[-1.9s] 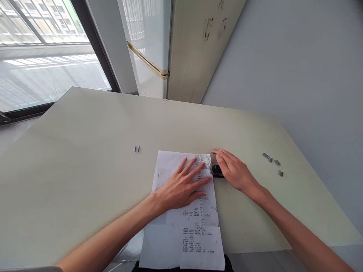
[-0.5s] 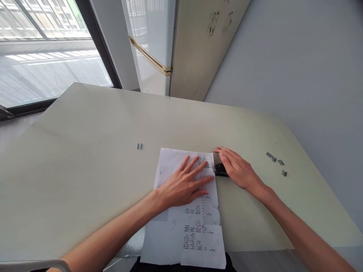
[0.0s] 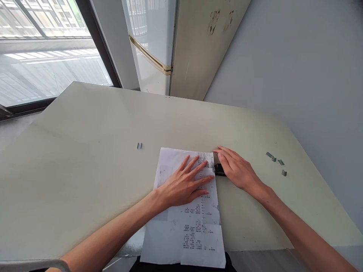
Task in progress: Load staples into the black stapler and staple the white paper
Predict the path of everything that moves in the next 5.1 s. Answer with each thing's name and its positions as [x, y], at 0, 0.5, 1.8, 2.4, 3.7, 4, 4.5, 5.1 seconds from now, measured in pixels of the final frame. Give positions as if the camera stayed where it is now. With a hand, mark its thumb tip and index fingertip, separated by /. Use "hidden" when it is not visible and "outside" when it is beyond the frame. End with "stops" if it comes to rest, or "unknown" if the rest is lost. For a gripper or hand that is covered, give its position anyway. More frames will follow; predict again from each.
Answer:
black stapler: [221, 170] [216, 169] [226, 154] [225, 149] [225, 151] [226, 151] [224, 150] [226, 154]
white printed paper: [185, 208] [185, 208] [167, 200] [167, 173] [166, 160] stops
silver staple strip: [140, 146] [140, 146] [140, 146] hidden [134, 140] [136, 142] stops
left hand: [208, 194]/[215, 178] [207, 193]/[214, 178] [161, 178]/[168, 156] [163, 152]/[167, 137] [141, 141]/[135, 140] [181, 156]/[178, 148] [197, 146]/[195, 143] [183, 132]/[189, 135]
right hand: [221, 155]/[212, 153] [216, 156]/[211, 149] [228, 157]/[226, 153] [227, 152]/[224, 147] [227, 154]/[225, 148] [229, 154]/[225, 149] [243, 149]/[233, 145] [230, 154]/[222, 155]

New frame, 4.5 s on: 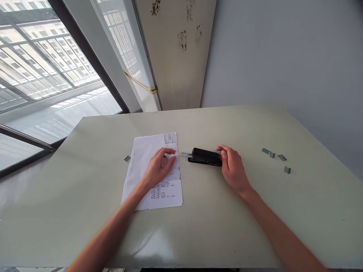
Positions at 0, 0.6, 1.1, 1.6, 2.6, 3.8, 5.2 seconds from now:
black stapler: [205, 157] [204, 161] [180, 181] [193, 172] [155, 141] [160, 129] [160, 129]
silver staple strip: hidden hidden hidden hidden [160, 170] [164, 172] [277, 154]
left hand: [174, 158]/[175, 154] [156, 147]/[166, 148] [152, 150]/[162, 152] unknown
right hand: [223, 153]/[216, 150] [205, 161]/[204, 162] [184, 174]/[177, 182] [192, 174]/[194, 170] [154, 144]/[155, 139] [160, 144]/[159, 137] [280, 149]/[279, 149]

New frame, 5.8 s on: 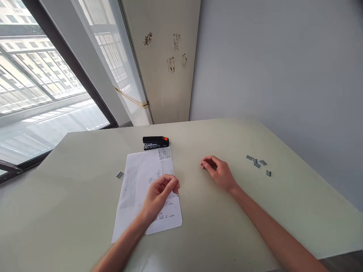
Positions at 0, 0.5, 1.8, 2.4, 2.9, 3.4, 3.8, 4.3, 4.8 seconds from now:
black stapler: [155, 142] [156, 141] [201, 179] stops
silver staple strip: [120, 175] [120, 175] [120, 175] [120, 175] [131, 174] [144, 174] [157, 174] [177, 184] [175, 183]
left hand: [174, 178]/[176, 186] [159, 142]/[155, 135] [182, 192]/[180, 181] [186, 184]/[184, 183] [141, 173]/[137, 166] [122, 174]/[118, 176] [155, 175]/[156, 178] [175, 183]/[176, 185] [172, 184]/[174, 184]
right hand: [202, 162]/[202, 165] [203, 163]/[202, 166] [212, 159]/[206, 162] [199, 182]/[200, 178] stops

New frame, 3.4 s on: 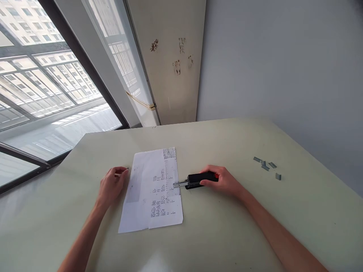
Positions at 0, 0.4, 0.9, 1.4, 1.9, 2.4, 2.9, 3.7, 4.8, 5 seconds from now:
white printed paper: [152, 188] [152, 188] [152, 188] [152, 188] [152, 188] [152, 188] [152, 188] [152, 188] [152, 211] [160, 213]
silver staple strip: [150, 171] [159, 172] [178, 182] [176, 181] [177, 183] [177, 184] [186, 189] hidden hidden hidden
left hand: [129, 171]/[126, 172] [157, 172]/[159, 176] [176, 181]/[178, 183] [174, 182]/[176, 182] [177, 185]/[177, 183] [177, 186]/[177, 183] [187, 193]/[184, 188] [191, 187]/[184, 181] [155, 161]/[153, 168] [159, 163]/[158, 170]

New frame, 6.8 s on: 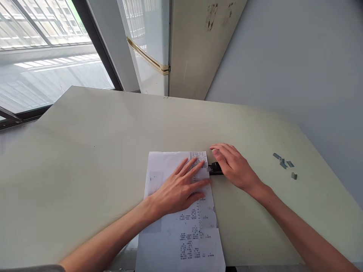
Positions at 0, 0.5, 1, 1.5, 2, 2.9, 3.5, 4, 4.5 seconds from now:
black stapler: [217, 168] [216, 169] [216, 170] [215, 169] [215, 170] [214, 169] [224, 168] [220, 168] [220, 156]
white printed paper: [179, 210] [179, 210] [179, 210] [179, 210] [179, 210] [179, 210] [179, 210] [177, 214] [149, 190]
left hand: [204, 195]/[212, 182] [205, 195]/[212, 183] [206, 195]/[212, 182] [205, 195]/[211, 182] [206, 196]/[211, 183] [205, 196]/[211, 183] [205, 194]/[212, 181] [196, 199]/[205, 180] [152, 177]/[153, 151]
right hand: [215, 152]/[208, 152] [214, 153]/[207, 153] [214, 154]/[206, 154] [214, 154]/[207, 154] [215, 153]/[207, 154] [214, 154]/[206, 154] [207, 156]/[202, 147] [227, 163]/[216, 161] [224, 161]/[222, 155]

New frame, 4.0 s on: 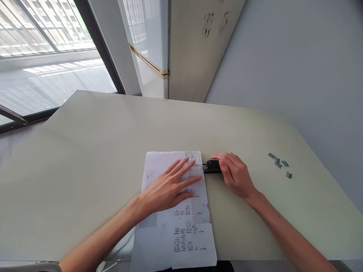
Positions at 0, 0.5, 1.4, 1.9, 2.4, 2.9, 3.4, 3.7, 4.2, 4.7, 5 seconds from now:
black stapler: [215, 166] [216, 155] [230, 147] [250, 146] [238, 150] [192, 160] [186, 159] [187, 159] [188, 160] [187, 162] [182, 165]
white printed paper: [174, 209] [149, 187] [183, 165] [243, 165] [248, 170] stops
left hand: [192, 195]/[201, 177] [151, 174]/[152, 150] [180, 152]/[181, 136] [235, 155]/[236, 138] [218, 156]/[218, 144] [177, 159]/[178, 140] [159, 137]/[170, 142] [156, 135]/[166, 141] [141, 129]/[148, 134] [149, 132]/[156, 137] [150, 135]/[163, 139]
right hand: [221, 162]/[212, 160] [219, 160]/[218, 154] [234, 151]/[230, 147] [251, 151]/[251, 146] [238, 154]/[237, 149] [193, 164]/[191, 157] [198, 156]/[193, 151] [203, 153]/[197, 150] [203, 153]/[198, 151] [189, 167]/[191, 159] [186, 165]/[185, 163]

